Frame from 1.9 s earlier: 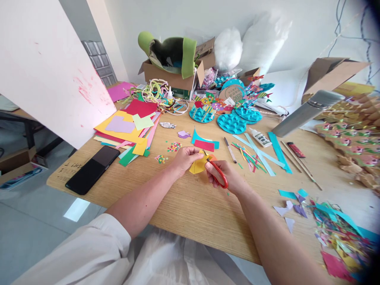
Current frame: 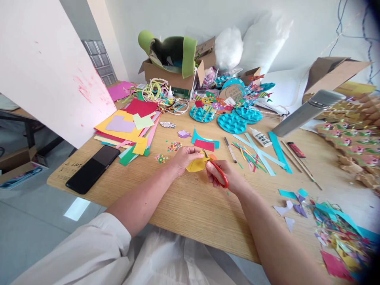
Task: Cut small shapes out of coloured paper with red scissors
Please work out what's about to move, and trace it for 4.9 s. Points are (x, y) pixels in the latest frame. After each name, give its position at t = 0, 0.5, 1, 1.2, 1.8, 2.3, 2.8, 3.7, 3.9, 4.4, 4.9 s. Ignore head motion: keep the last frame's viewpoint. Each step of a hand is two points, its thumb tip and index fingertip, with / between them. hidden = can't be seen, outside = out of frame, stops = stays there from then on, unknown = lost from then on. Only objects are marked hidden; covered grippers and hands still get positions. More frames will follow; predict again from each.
small yellow paper piece: (197, 164) (194, 163) (192, 164) (191, 164) (201, 155) (199, 150) (195, 147) stops
left hand: (206, 156)/(204, 157) (204, 157)/(203, 157) (203, 158)/(200, 159) (203, 159)/(200, 159) (204, 159)/(203, 159) (199, 149)/(202, 150) (202, 154)/(202, 153) (204, 155)/(203, 153) stops

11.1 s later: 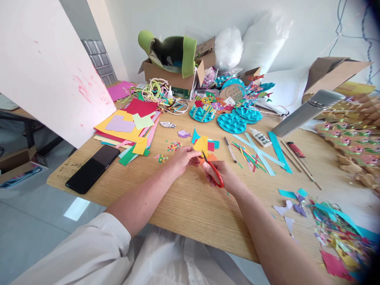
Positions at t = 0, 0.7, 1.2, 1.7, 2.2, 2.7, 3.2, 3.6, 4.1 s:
red-handled scissors: (213, 167) (213, 167) (213, 167) (214, 167) (213, 168) (213, 169) (218, 167) (221, 167) (218, 168)
small yellow paper piece: (201, 146) (202, 147) (202, 147) (202, 147) (202, 147) (202, 147) (201, 146) (200, 153) (202, 155)
right hand: (197, 166)/(208, 177) (197, 166)/(208, 178) (197, 166)/(208, 178) (198, 165)/(209, 178) (198, 165)/(210, 176) (199, 167)/(210, 176) (203, 164)/(210, 174) (206, 163)/(212, 175) (206, 163)/(209, 177)

